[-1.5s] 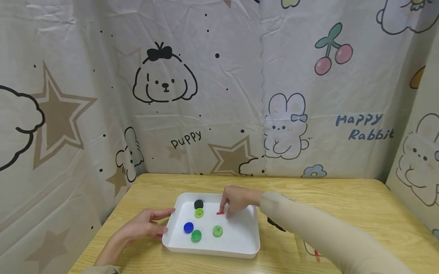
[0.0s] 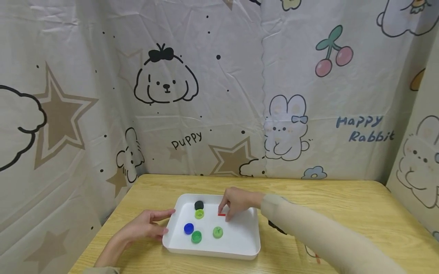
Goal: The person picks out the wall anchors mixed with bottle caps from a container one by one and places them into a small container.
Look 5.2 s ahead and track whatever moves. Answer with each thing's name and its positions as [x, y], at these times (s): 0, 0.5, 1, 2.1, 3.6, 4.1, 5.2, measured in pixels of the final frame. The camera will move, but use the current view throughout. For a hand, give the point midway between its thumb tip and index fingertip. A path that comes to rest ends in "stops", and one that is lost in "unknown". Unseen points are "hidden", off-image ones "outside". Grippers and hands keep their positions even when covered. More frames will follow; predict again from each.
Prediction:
red wall anchor: [222, 215] [221, 216] [220, 216] [221, 219] [221, 219] [221, 214] [248, 209]
right hand: [222, 215] [223, 215] [221, 214] [220, 217] [220, 218] [222, 214] [247, 210]

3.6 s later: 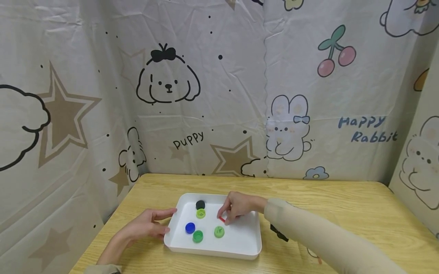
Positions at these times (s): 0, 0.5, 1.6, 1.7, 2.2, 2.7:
red wall anchor: [222, 219] [223, 214] [250, 209] [255, 209] [286, 212] [316, 221]
right hand: [222, 218] [223, 214] [249, 210] [254, 210] [284, 211] [313, 219]

